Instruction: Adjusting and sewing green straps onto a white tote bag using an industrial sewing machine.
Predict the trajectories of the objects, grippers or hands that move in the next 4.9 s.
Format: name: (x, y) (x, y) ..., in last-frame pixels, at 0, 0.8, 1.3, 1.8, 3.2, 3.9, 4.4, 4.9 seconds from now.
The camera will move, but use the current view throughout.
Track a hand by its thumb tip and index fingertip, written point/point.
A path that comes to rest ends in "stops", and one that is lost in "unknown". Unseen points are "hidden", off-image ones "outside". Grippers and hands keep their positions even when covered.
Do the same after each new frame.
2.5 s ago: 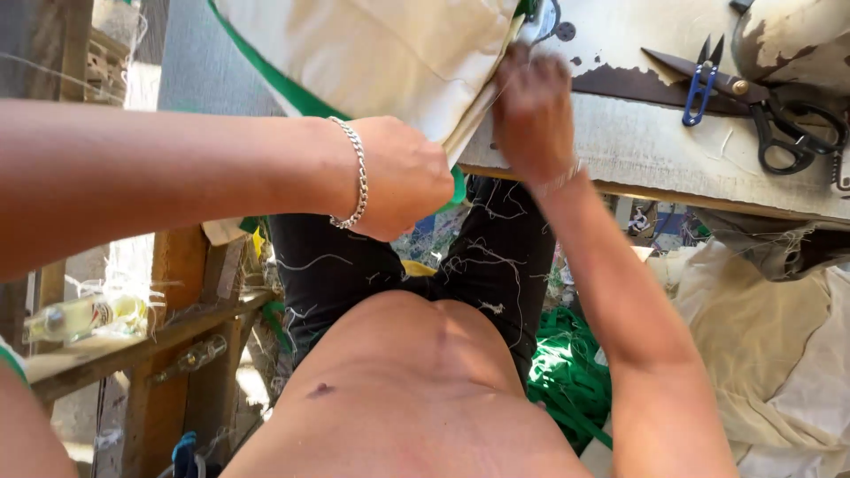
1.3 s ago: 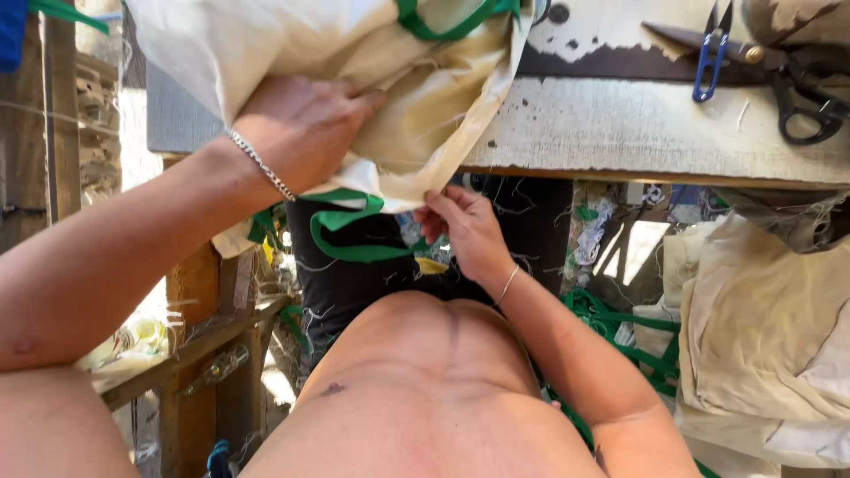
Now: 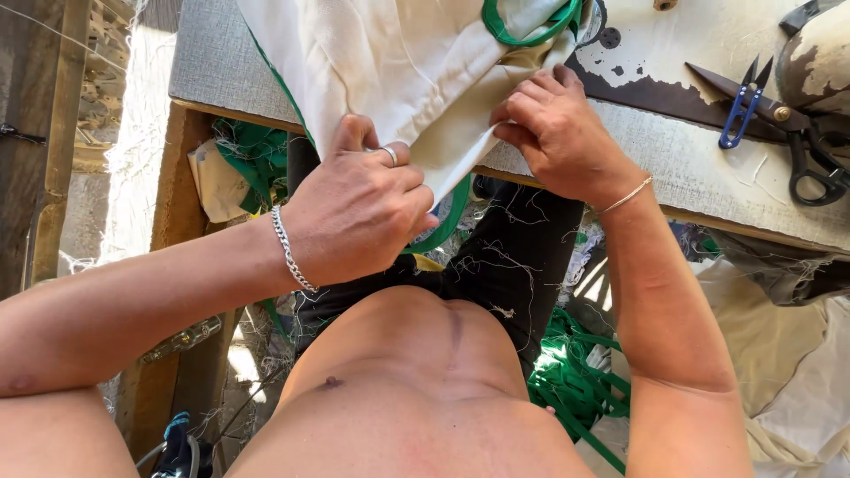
white tote bag with green straps: (398, 66) (418, 64) (413, 55) (419, 70) (432, 45) (419, 68) (438, 56) (438, 19)
left hand: (435, 219)/(392, 217) (519, 155)/(546, 85) (530, 122)/(539, 99) (519, 147)/(520, 142) (549, 94)/(570, 69) (525, 155)/(547, 120) (527, 154)/(549, 122) (534, 124)/(556, 86)
right hand: (495, 130)/(498, 127) (536, 214)/(512, 195) (506, 208)/(482, 187) (535, 209)/(494, 190) (523, 205)/(504, 180) (523, 196)/(500, 175) (538, 189)/(514, 165) (544, 153)/(523, 125)

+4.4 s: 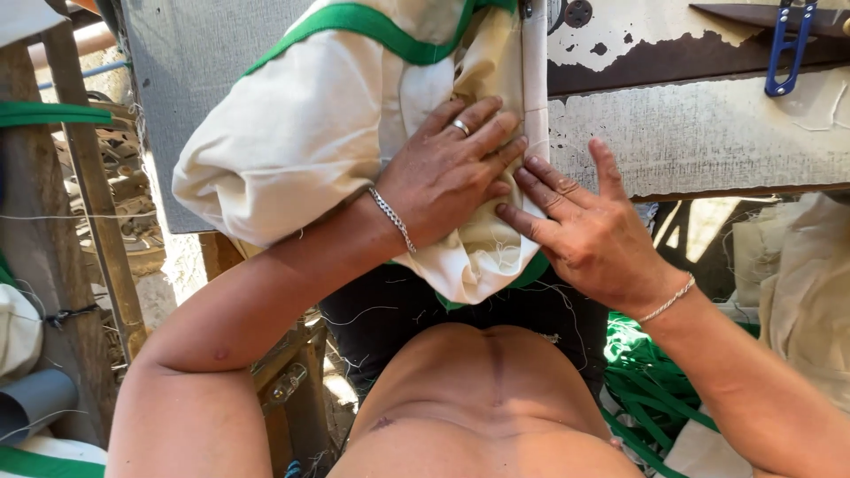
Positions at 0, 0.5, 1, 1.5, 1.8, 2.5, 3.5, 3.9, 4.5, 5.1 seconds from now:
white tote bag with green straps: (379, 119) (368, 81) (366, 47) (418, 57) (354, 192) (400, 178) (369, 178) (383, 183) (367, 187) (375, 161)
left hand: (511, 182)/(527, 138) (511, 144)/(526, 91) (509, 95)/(522, 37) (374, 144)/(354, 62) (447, 330)/(434, 337) (431, 165)/(371, 156) (505, 128)/(513, 31) (442, 94)/(437, 76) (455, 144)/(450, 83) (437, 91)/(427, 47)
right hand: (531, 223)/(495, 206) (528, 178)/(493, 159) (519, 129)/(491, 111) (579, 177)/(576, 117) unknown

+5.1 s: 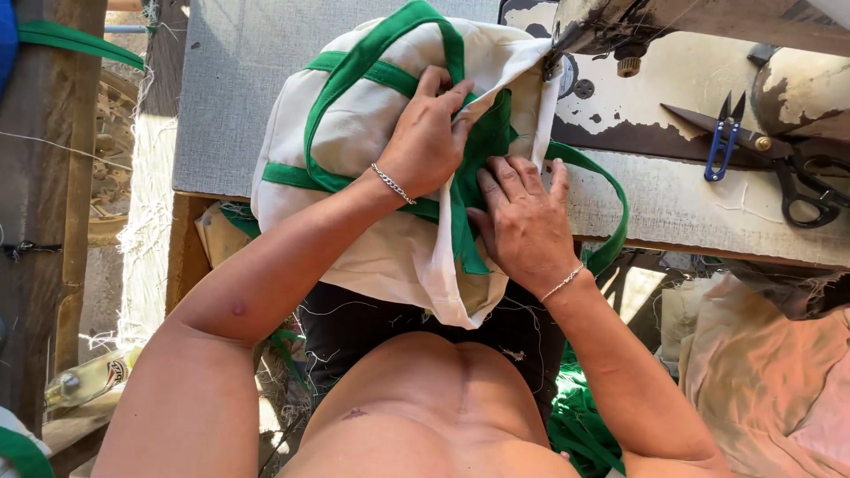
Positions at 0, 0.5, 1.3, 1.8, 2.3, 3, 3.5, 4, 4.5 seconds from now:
white tote bag with green straps: (405, 159) (404, 157) (410, 166) (415, 174) (410, 187) (413, 190) (407, 206) (414, 222) (416, 201)
left hand: (472, 114)/(469, 77) (470, 119)/(475, 75) (503, 214)/(538, 142) (516, 224)/(545, 145) (525, 220)/(549, 138) (519, 288)/(511, 273) (472, 346)/(466, 346) (496, 369)/(474, 367) (512, 224)/(522, 192)
right hand: (469, 206)/(480, 171) (499, 133)/(520, 119) (510, 245)/(539, 212) (511, 250)/(542, 230) (523, 258)/(535, 226) (489, 331)/(487, 307) (466, 332)/(470, 350) (491, 348)/(482, 333) (495, 360)/(474, 363)

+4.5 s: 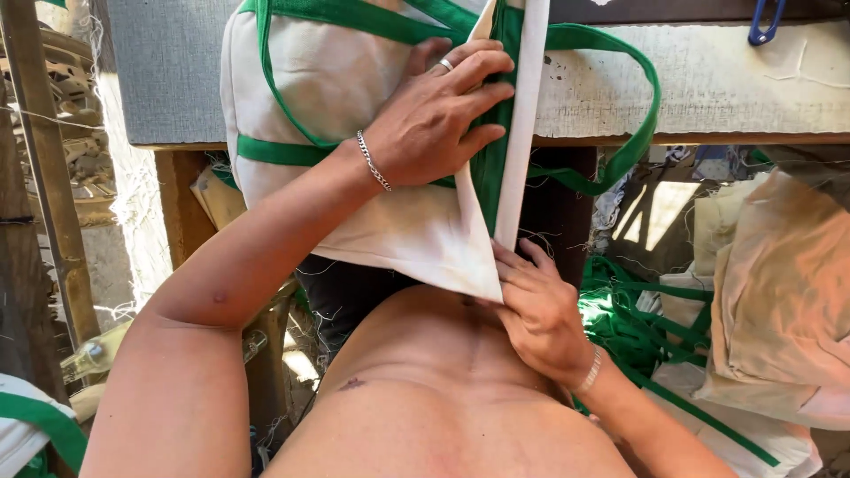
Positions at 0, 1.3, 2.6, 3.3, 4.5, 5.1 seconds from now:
white tote bag with green straps: (385, 119) (392, 118) (402, 107) (409, 69) (402, 65) (407, 25)
left hand: (502, 134)/(509, 91) (536, 90)/(527, 8) (522, 113)/(527, 48) (523, 90)/(533, 17) (507, 94)/(527, 47) (530, 127)/(502, 114)
right hand: (495, 289)/(472, 294) (509, 281)/(501, 271) (531, 297)/(509, 271) (544, 262)/(523, 240) (522, 248)/(533, 232) (530, 213)/(542, 159)

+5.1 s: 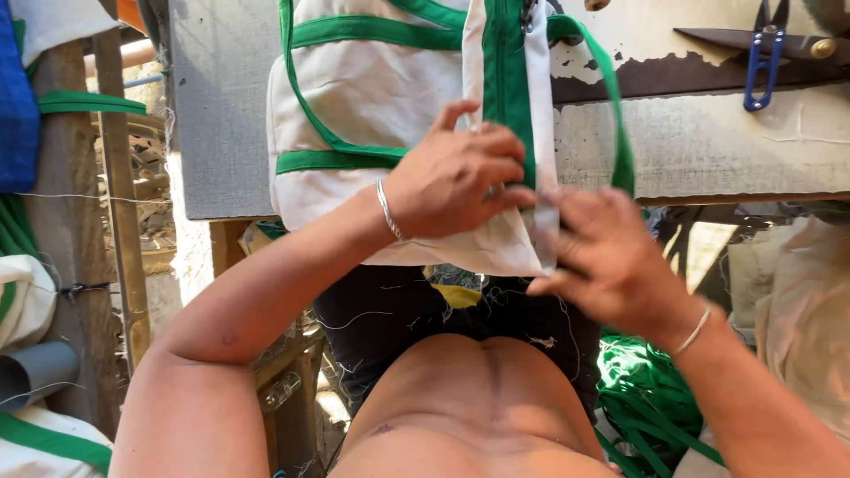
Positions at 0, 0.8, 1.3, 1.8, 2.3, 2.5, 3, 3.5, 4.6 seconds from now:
white tote bag with green straps: (412, 113) (410, 137) (406, 127) (392, 132) (396, 123) (398, 120) (408, 120) (411, 67) (385, 78)
left hand: (529, 193)/(503, 180) (489, 245)/(496, 255) (497, 270)/(511, 193) (476, 277)/(515, 207) (486, 288)/(511, 213) (484, 279)/(516, 204) (493, 287)/(524, 201) (487, 220)/(522, 141) (503, 160)/(505, 132)
right hand: (531, 275)/(542, 223) (681, 116)/(650, 118) (528, 267)/(519, 263) (515, 262)/(509, 255) (517, 269)/(507, 255) (524, 275)/(515, 262) (540, 274)/(526, 261) (530, 203)/(529, 196) (504, 157)/(515, 147)

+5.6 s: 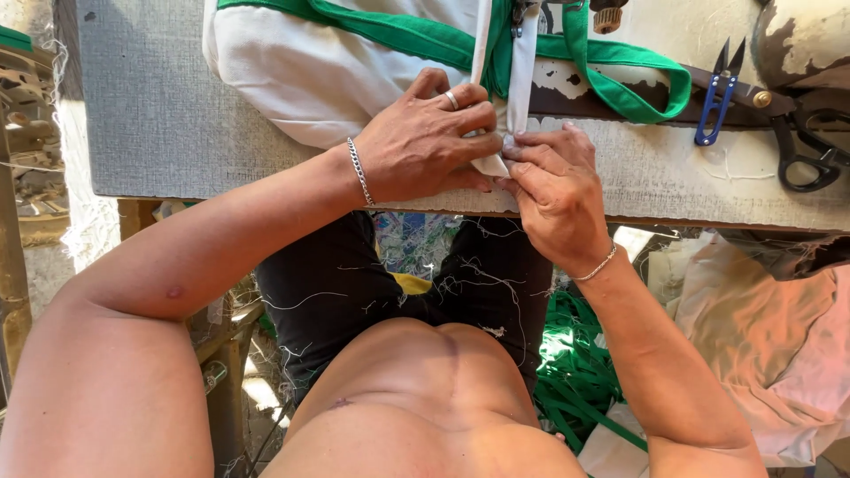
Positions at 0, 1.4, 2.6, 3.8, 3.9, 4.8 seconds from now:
white tote bag with green straps: (372, 60) (369, 25) (362, 37) (353, 23) (362, 18) (376, 33)
left hand: (494, 189)/(488, 146) (489, 167)/(502, 72) (487, 161)/(508, 89) (467, 149)/(496, 86) (465, 147)/(481, 89) (473, 135)/(501, 106)
right hand: (504, 171)/(504, 172) (499, 144)/(509, 144) (497, 144)/(505, 139) unknown

